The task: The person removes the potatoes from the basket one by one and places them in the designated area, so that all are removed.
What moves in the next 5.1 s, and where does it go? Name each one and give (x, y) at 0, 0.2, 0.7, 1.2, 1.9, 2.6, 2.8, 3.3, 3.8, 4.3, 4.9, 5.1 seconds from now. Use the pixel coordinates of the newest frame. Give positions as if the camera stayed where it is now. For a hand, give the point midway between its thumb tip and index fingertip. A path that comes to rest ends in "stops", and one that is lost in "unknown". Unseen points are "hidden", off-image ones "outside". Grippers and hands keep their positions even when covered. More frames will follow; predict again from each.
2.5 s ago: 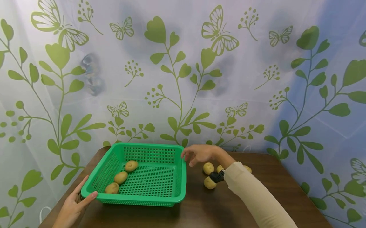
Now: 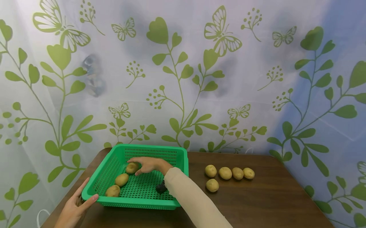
yellow potato: (132, 168) (133, 169) (135, 174) (137, 173) (134, 165) (141, 163) (146, 161) (155, 161) (159, 161) (167, 163) (177, 162) (180, 162)
right hand: (133, 170) (133, 171) (135, 176) (135, 175) (133, 167) (140, 165) (144, 164) (154, 163) (158, 164) (165, 165) (175, 164) (179, 164)

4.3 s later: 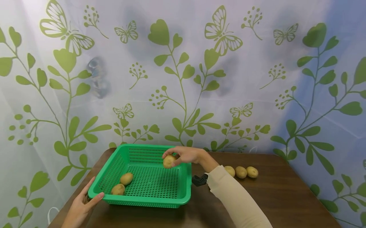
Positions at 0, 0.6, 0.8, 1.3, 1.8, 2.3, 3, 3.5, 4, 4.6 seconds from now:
yellow potato: (169, 161) (179, 161) (183, 161) (194, 162) (207, 167) (224, 179) (232, 186) stops
right hand: (168, 164) (178, 163) (181, 163) (194, 162) (206, 167) (224, 178) (233, 185) (233, 187) (236, 186) (229, 177)

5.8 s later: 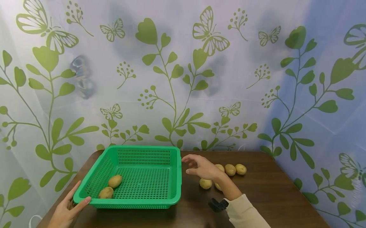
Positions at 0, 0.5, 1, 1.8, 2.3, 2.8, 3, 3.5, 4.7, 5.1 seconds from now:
yellow potato: (115, 181) (115, 181) (115, 181) (115, 181) (115, 181) (115, 181) (115, 181) (115, 181) (124, 185) (124, 178)
right hand: (186, 167) (176, 168) (162, 167) (138, 167) (131, 170) (122, 173) (120, 174) (118, 178) (123, 187) (123, 180)

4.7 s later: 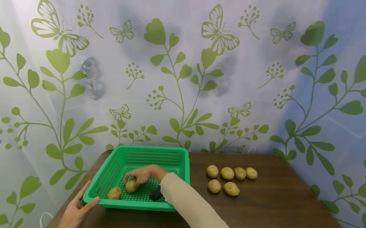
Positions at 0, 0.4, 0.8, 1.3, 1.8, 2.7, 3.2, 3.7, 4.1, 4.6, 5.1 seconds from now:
yellow potato: (132, 186) (132, 178) (132, 174) (131, 171) (136, 172) (150, 168) (158, 168) (168, 168) (176, 167) (190, 166) (200, 169)
right hand: (130, 188) (130, 180) (131, 177) (130, 174) (135, 175) (148, 170) (157, 170) (166, 170) (175, 169) (189, 169) (199, 171)

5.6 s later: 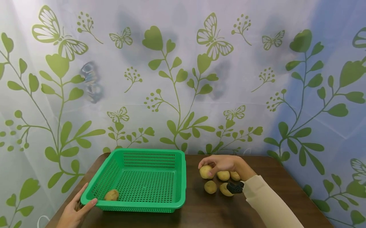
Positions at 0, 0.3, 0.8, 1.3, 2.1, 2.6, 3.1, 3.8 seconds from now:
yellow potato: (206, 172) (213, 175) (226, 177) (238, 184) (242, 189) stops
right hand: (206, 174) (212, 176) (226, 178) (239, 184) (243, 188) (241, 189) (243, 181) (226, 172)

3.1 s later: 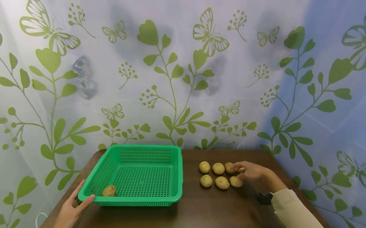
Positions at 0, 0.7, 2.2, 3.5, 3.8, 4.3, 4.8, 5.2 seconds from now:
right hand: (237, 175) (221, 166) (179, 160) (144, 169) (135, 173) (121, 183) (117, 191) (118, 193)

